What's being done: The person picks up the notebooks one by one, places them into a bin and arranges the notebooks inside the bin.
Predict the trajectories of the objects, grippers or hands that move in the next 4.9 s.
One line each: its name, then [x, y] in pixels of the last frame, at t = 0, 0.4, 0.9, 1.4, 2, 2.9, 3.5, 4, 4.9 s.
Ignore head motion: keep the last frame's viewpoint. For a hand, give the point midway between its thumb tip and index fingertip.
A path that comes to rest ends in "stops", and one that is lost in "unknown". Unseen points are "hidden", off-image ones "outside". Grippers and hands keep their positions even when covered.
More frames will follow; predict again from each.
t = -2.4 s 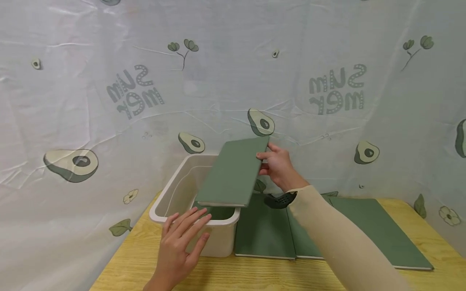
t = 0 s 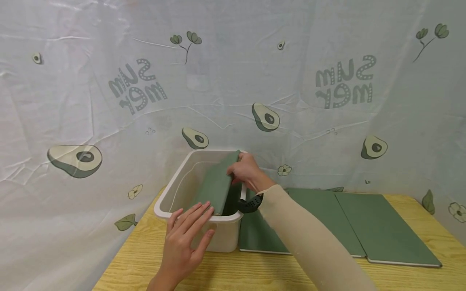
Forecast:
green notebook: [215, 188] [216, 192] [217, 196] [217, 200] stops
right hand: [223, 168] [224, 170] [225, 184] [214, 193] [222, 179] [264, 185] [294, 191] [331, 191] [372, 188]

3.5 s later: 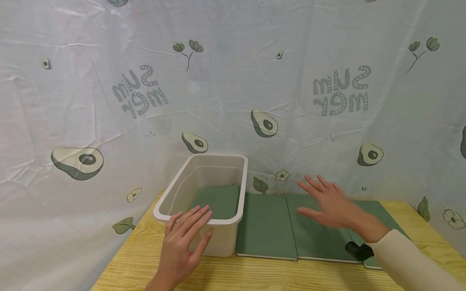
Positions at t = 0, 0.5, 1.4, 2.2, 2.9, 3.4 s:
right hand: [292, 195] [327, 196] [368, 194] [368, 206] [365, 225] [368, 235]

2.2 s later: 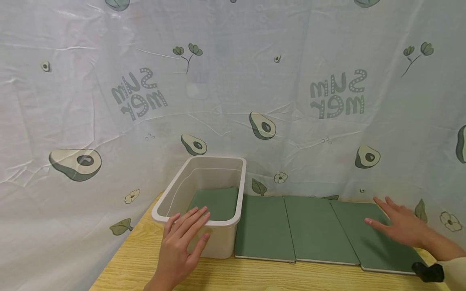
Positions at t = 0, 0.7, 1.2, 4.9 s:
right hand: [365, 208] [363, 227] [366, 237] unknown

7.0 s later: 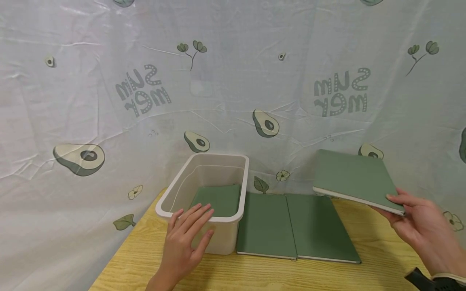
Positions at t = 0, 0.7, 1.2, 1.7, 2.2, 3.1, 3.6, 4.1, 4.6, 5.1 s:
green notebook: [355, 179] [337, 159] [323, 152] [314, 149] [300, 149] [271, 150] [257, 154] [248, 155] [239, 160] [231, 168]
right hand: [391, 187] [372, 167] [357, 157] [342, 153] [324, 152] [290, 154] [275, 157] [265, 157] [254, 159] [245, 164]

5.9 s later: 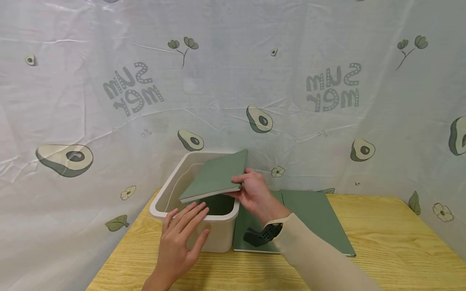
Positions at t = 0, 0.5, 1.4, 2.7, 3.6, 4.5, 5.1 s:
green notebook: [216, 177] [211, 180] [212, 184] [210, 194] stops
right hand: [228, 171] [221, 173] [218, 179] [211, 173] [245, 192] [295, 194] [309, 198]

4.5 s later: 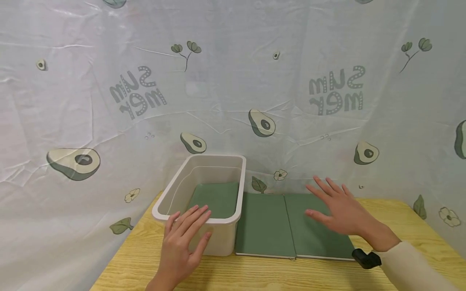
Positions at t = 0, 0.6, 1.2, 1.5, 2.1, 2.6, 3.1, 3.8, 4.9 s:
right hand: [300, 199] [313, 203] [312, 219] [310, 228] [310, 231] [312, 225] [328, 211] [340, 211] [339, 226]

